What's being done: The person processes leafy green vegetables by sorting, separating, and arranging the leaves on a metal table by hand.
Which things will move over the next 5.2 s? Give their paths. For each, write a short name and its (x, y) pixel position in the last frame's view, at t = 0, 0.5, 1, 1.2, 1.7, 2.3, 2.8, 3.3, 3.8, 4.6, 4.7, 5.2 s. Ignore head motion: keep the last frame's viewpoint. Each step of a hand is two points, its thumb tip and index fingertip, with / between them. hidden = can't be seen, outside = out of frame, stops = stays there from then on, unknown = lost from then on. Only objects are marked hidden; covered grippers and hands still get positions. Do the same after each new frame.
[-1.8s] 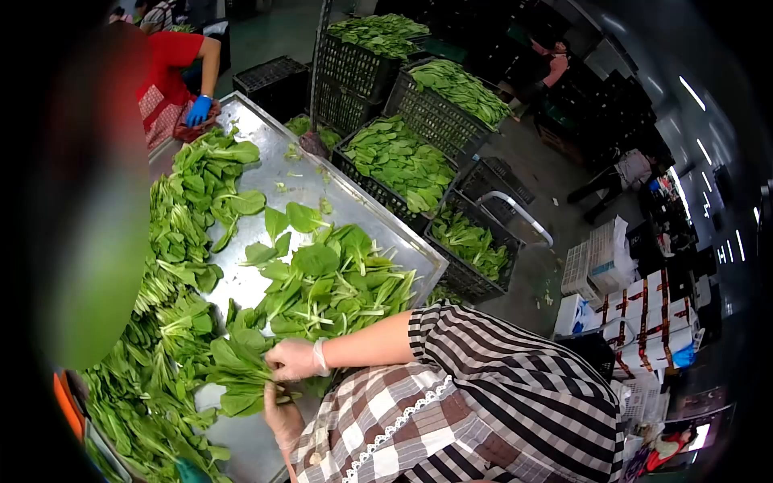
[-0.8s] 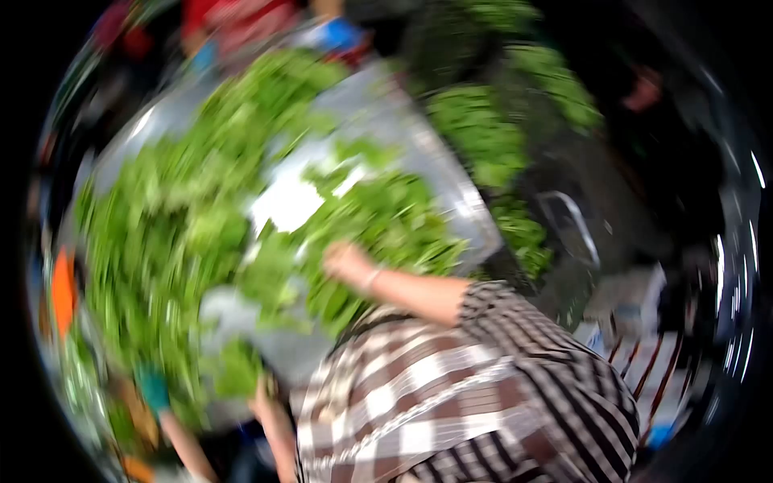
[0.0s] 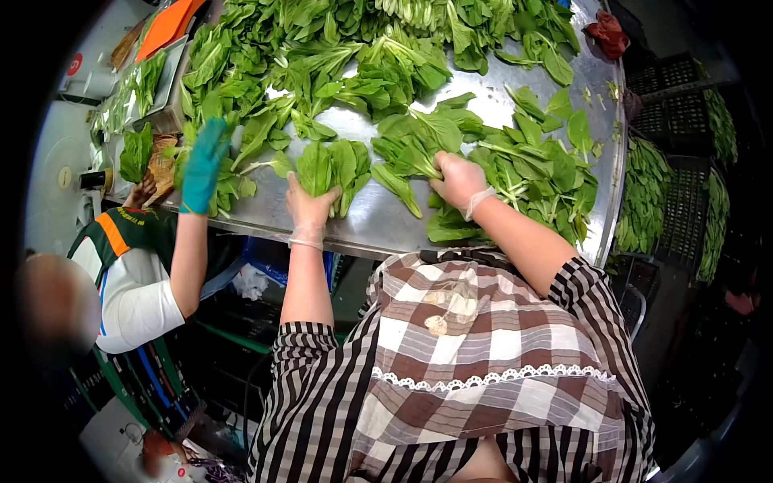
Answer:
bunch of leafy greens: (329, 169) hidden hidden hidden (342, 179) stops
bunch of broad green leaves: (411, 145) (417, 149) (423, 135) (426, 137) (432, 141) (422, 140) (424, 151) (440, 151) (329, 203) (403, 166) (407, 161) (367, 168)
left hand: (337, 190)/(296, 172) (344, 169)/(312, 156) (383, 118)/(360, 91) (318, 130)/(293, 116) (411, 162)/(409, 131) (394, 221)/(392, 211) (440, 167)/(441, 167) (456, 189)/(451, 176) (364, 220)/(362, 209) (430, 198)/(427, 187) (433, 196)/(431, 187) (405, 184)/(408, 180)
right hand: (433, 181)/(442, 170) (428, 183)/(437, 178) (436, 175)/(440, 170) (433, 174)/(436, 178) (451, 171)/(450, 173) (448, 169)/(444, 173) (456, 184)/(454, 185) (470, 187)/(465, 192) (460, 198)/(458, 197) (432, 207)/(433, 213) (434, 204)/(435, 211) (471, 166)/(463, 167)

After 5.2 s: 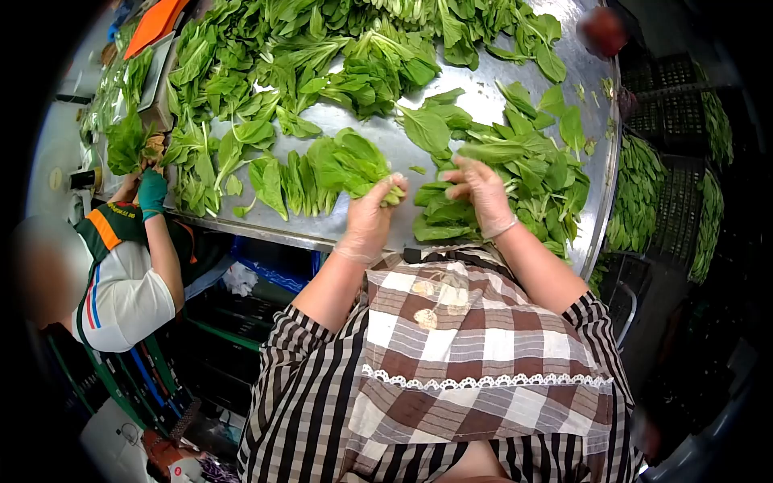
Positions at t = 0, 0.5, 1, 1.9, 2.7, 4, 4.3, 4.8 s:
bunch of broad green leaves: (353, 165) (331, 169) (298, 170) (313, 174) (359, 186) hidden hidden hidden
small bunch of green leaves: hidden hidden (470, 174) (470, 167) (485, 169) (474, 156) (472, 162) (427, 169)
left hand: (391, 181)/(395, 176) (362, 181)/(361, 175) (309, 192)/(299, 191) (401, 166)/(397, 152) (445, 180)/(443, 175) (475, 199)/(469, 190) (472, 203)/(465, 195) (460, 187)/(455, 182)
right hand: (460, 161)/(452, 162) (436, 140)/(439, 130) (488, 187)/(492, 173) (467, 177)/(465, 184) (465, 214)/(464, 212) (476, 209)/(472, 210) (472, 217)/(471, 214) (491, 205)/(494, 204)

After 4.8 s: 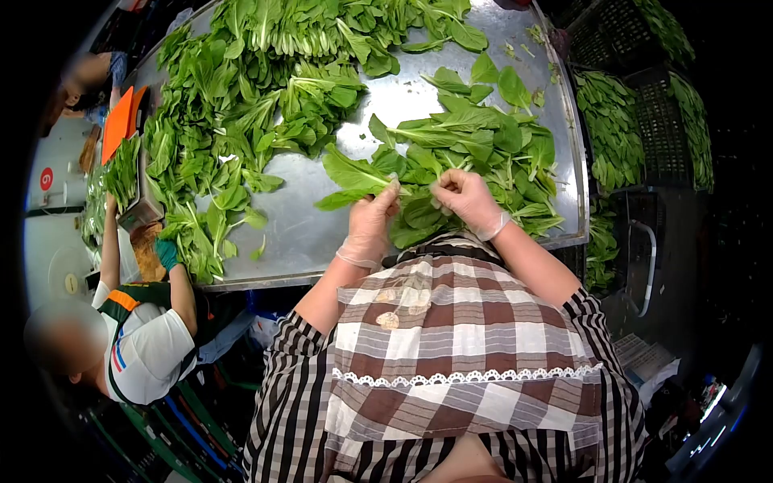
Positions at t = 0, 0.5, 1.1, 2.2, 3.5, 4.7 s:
small bunch of green leaves: (356, 179) (386, 179) (342, 165) (335, 192) (311, 219) (311, 219)
leafy green sprig: hidden hidden (420, 177) (454, 148) (326, 85) hidden
left hand: (397, 184)/(395, 181) (417, 192)/(414, 183) (366, 178)/(360, 177) (364, 210)/(358, 202) (288, 94)/(298, 80) (288, 163)/(286, 111)
right hand: (433, 189)/(438, 187) (418, 212)/(419, 209) (424, 209)/(429, 202) (453, 178)/(447, 179) (428, 186)/(424, 175) (444, 218)/(424, 169)

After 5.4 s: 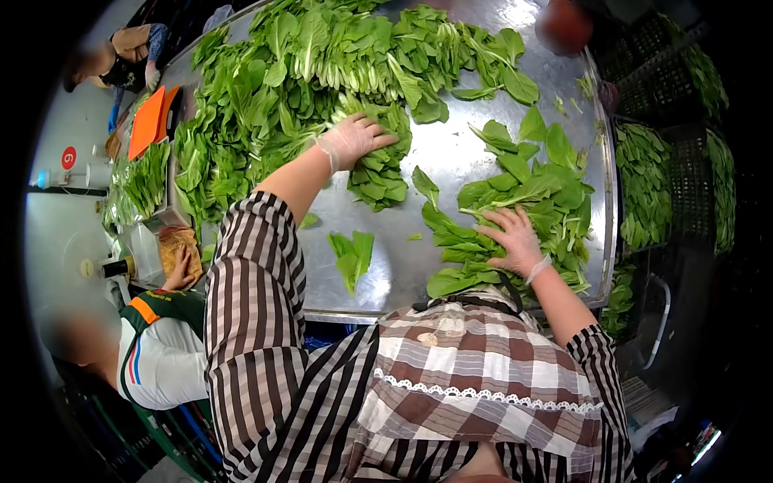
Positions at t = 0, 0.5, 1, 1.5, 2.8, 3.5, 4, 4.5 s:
pile of aligned leafy greens: (377, 155) (406, 176) (420, 169) (434, 171) (466, 168) stops
pile of loose green leaves: (525, 220) (554, 220) (553, 225) (558, 220) stops
bunch of thin-stemmed greens: hidden hidden hidden hidden (449, 218) (423, 231) (416, 233) (390, 240)
left hand: (356, 160)/(396, 135) (397, 197)/(401, 149) (397, 190)/(414, 137) (441, 171)/(391, 129) (448, 230)/(446, 222) (446, 259)/(447, 248) (441, 249)/(439, 242) (414, 248)/(415, 243)
right hand: (494, 262)/(481, 229) (523, 252)/(517, 216) (473, 270)/(462, 246) (472, 244)/(474, 222) (457, 238)/(470, 229) (460, 262)/(456, 263) (456, 250)/(454, 258) (473, 231)/(477, 222)

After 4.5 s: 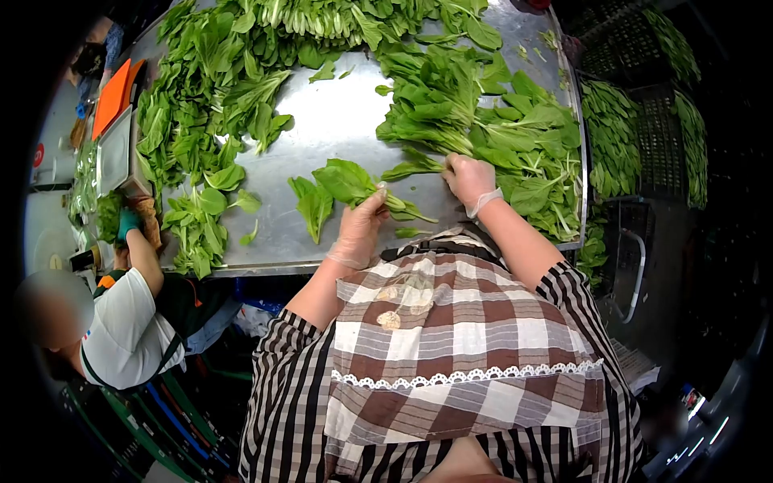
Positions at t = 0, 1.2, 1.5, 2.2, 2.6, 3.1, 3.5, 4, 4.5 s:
bunch of thin-stemmed greens: (354, 185) (374, 188) (381, 182) (391, 182) (379, 186) (375, 189) (381, 176) (360, 181) (378, 180)
left hand: (381, 192)/(381, 187) (391, 188)/(395, 180) (401, 190)/(406, 179) (417, 199)/(413, 185) (401, 195)/(398, 181) (396, 195)/(399, 183) (402, 195)/(405, 181) (382, 182)/(384, 176) (395, 196)/(397, 182)
right hand: (443, 174)/(448, 164) (468, 165)/(478, 163) (446, 196)/(446, 203) (436, 198)/(435, 200) (463, 169)/(472, 168) (450, 191)/(452, 195) (438, 192)/(445, 188) (436, 180)/(437, 180) (422, 204)/(427, 199)

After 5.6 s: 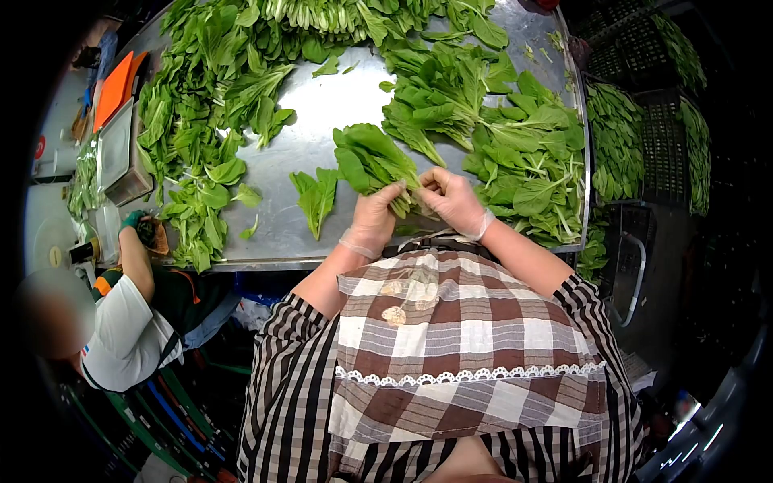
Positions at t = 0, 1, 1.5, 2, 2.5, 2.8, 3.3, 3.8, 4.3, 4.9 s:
bunch of thin-stemmed greens: (376, 163) (271, 193) (309, 189) (307, 191) (318, 193) (311, 200) stops
pale-stemmed bok choy sprig: (411, 130) (411, 130) (411, 130) (399, 146) (381, 147) (375, 149) (386, 150) (386, 143) (395, 147) (386, 150)
left hand: (399, 184)/(396, 167) (291, 215)/(281, 198) (322, 212)/(273, 189) (317, 211)/(279, 192) (323, 205)/(277, 184) (384, 196)/(378, 184) (403, 190)/(402, 189) (402, 187)/(401, 186) (406, 186)/(406, 176) (407, 187)/(407, 178)
right hand: (419, 191)/(421, 188) (413, 206)/(407, 179) (434, 196)/(438, 187) (428, 184)/(434, 179) (415, 193)/(417, 189) (412, 201)/(412, 197) (415, 197)/(416, 191) (418, 191)/(423, 183) (420, 192)/(419, 190) (420, 192)/(417, 190)

